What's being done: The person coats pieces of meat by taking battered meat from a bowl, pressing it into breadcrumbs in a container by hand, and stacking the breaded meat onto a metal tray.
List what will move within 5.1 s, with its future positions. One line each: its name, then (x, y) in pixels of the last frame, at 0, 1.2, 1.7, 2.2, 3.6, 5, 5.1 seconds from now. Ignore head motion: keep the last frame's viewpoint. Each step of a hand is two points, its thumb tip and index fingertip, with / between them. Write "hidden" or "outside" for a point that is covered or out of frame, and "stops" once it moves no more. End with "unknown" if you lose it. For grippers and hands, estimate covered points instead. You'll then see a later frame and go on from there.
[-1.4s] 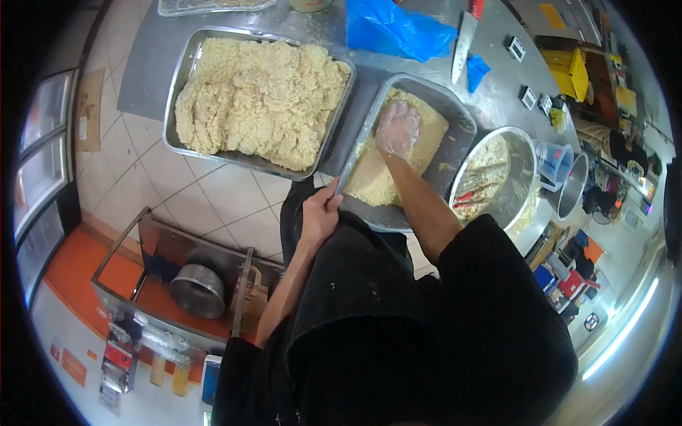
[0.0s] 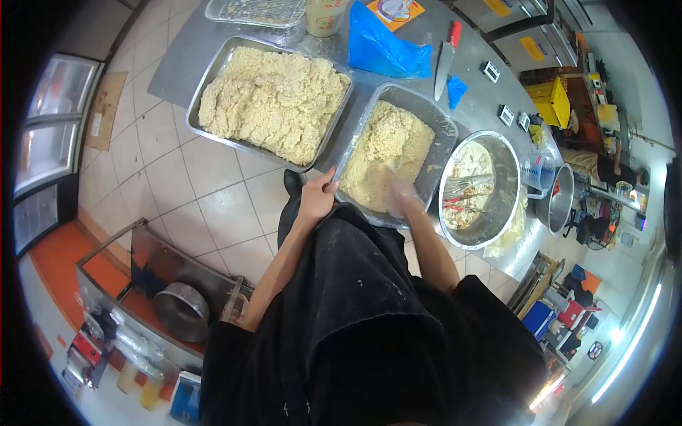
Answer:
coated meat cutlet: (395, 135) hidden hidden hidden (409, 154) hidden hidden
right hand: (389, 165)/(378, 178) (378, 122)/(384, 119) (373, 124)/(385, 114) (383, 132)/(392, 116) (420, 152)/(419, 139) (381, 127)/(389, 120) (377, 126)/(379, 122)

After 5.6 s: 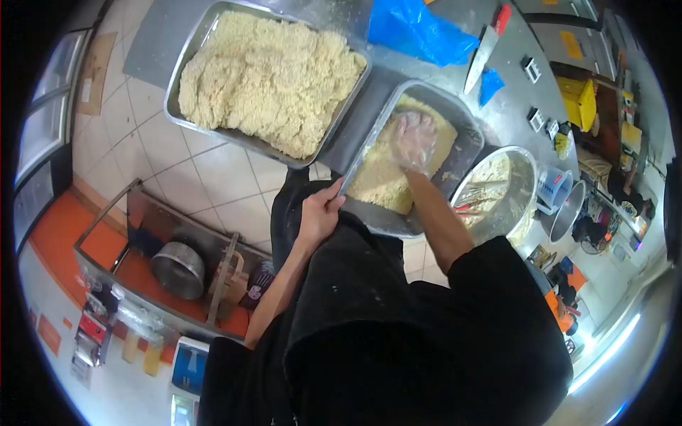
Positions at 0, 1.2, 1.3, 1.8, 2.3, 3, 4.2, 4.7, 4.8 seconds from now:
grey plastic breadcrumb tub: (410, 158) (403, 148) (404, 149) (406, 139) stops
red-handled metal tongs: (476, 204) hidden hidden hidden hidden hidden (478, 229) (499, 257) (488, 256)
coated meat cutlet: hidden (398, 153) (402, 150) (440, 150) (241, 61) (297, 54) stops
left hand: (339, 194)/(340, 174) (332, 184)/(327, 180) (333, 186)/(328, 183) (297, 183)/(306, 179) (227, 220)/(233, 221) (239, 213)/(241, 212) unknown
right hand: (405, 114)/(416, 109) (399, 155)/(410, 136) (405, 162)/(414, 141) (448, 173)/(455, 160) (241, 45)/(256, 34) (340, 67)/(335, 68) (475, 235)/(472, 236) (498, 270)/(502, 271) (488, 265)/(491, 266)

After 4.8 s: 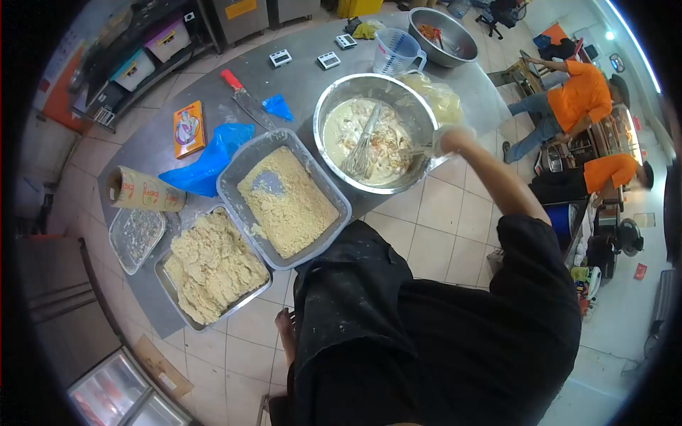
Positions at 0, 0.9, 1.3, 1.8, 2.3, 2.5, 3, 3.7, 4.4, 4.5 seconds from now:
red-handled metal tongs: (428, 150) (385, 129) (352, 150) (352, 137) (368, 132) (371, 124) (316, 154) (386, 162) hidden hidden
coated meat cutlet: hidden (340, 122) (337, 134) (334, 130) (345, 124) (352, 126) (339, 128) (285, 239) stops
left hand: (286, 308)/(287, 307) (280, 302)/(281, 303) (301, 315)/(298, 315) (290, 306)/(292, 306) (289, 305)/(290, 305) (287, 302)/(288, 302) (274, 280)/(277, 276) (277, 266)/(271, 258) (278, 275)/(270, 266) (278, 275)/(270, 266)
right hand: (434, 154)/(442, 149) (404, 143)/(415, 146) (377, 150)/(380, 149) (389, 144)/(402, 157) (392, 142)/(397, 137) (403, 129)/(405, 129) (419, 144)/(419, 145) (424, 159)/(431, 157) (269, 214)/(275, 205) (272, 204)/(279, 194)

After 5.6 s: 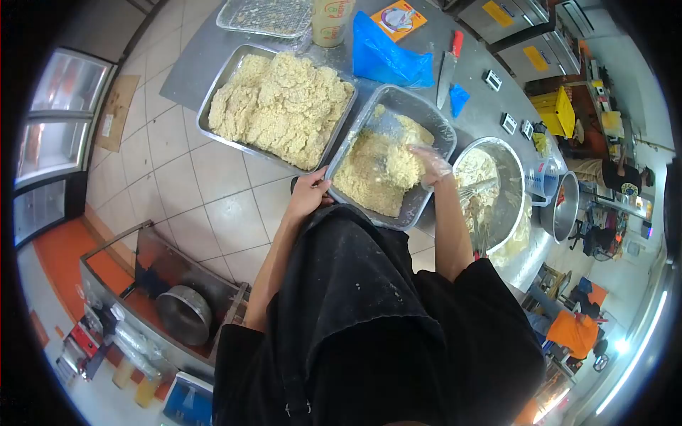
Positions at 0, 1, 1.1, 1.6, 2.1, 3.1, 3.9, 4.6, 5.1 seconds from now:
coated meat cutlet: (402, 166) (394, 158) (393, 158) (415, 155) (392, 135) hidden (393, 152) (395, 157) (396, 160)
left hand: (328, 181)/(329, 168) (333, 182)/(332, 169) (333, 182)/(332, 169) (332, 182)/(333, 168) (333, 183)/(333, 169) (333, 188)/(333, 173) stops
right hand: (413, 170)/(406, 150) (408, 149)/(411, 153) (406, 143)/(409, 145) (419, 158)/(416, 157) (387, 165)/(376, 177) (391, 138)/(394, 125) (384, 141)/(398, 134) (395, 115)/(396, 124) (404, 168)/(414, 160)

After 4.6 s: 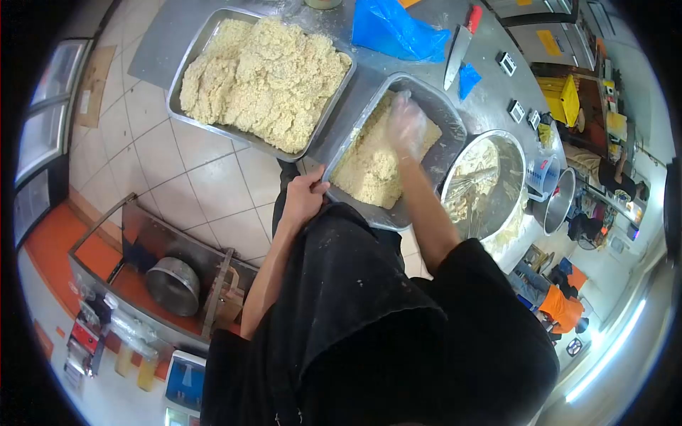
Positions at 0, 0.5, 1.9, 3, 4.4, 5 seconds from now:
right hand: (399, 99)/(398, 107) (403, 160)/(415, 150) (395, 119)/(403, 123) (377, 107)/(386, 108) (377, 128)/(391, 116) (390, 113)/(399, 114)

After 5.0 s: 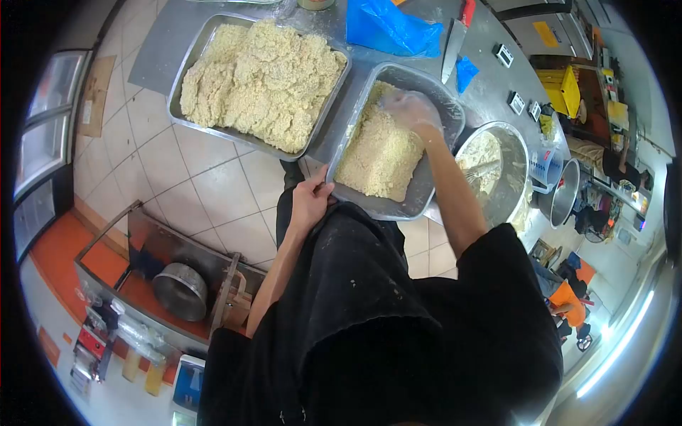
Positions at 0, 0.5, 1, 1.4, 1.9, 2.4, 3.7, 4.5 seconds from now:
grey plastic breadcrumb tub: (393, 142) (393, 140) (380, 139) (380, 139) (380, 139) (380, 139) (402, 133) (402, 134)
red-handled metal tongs: (474, 214) (474, 214) (474, 214) hidden hidden hidden (466, 204) (489, 202)
coated meat cutlet: (392, 133) (399, 150) (414, 104) (249, 51) (255, 54) (273, 52) stops
left hand: (332, 185)/(329, 167) (330, 179)/(327, 161) (296, 178)/(300, 163) (225, 229)/(231, 226) (261, 265)/(266, 265) (232, 220)/(235, 217) (349, 166)/(349, 161) (342, 152)/(344, 146)
right hand: (387, 109)/(397, 109) (407, 156)/(415, 134) (417, 111)/(421, 106) (230, 44)/(238, 40) (222, 41)/(245, 34) (273, 20)/(280, 31) (482, 239)/(481, 240) (507, 233)/(505, 236)

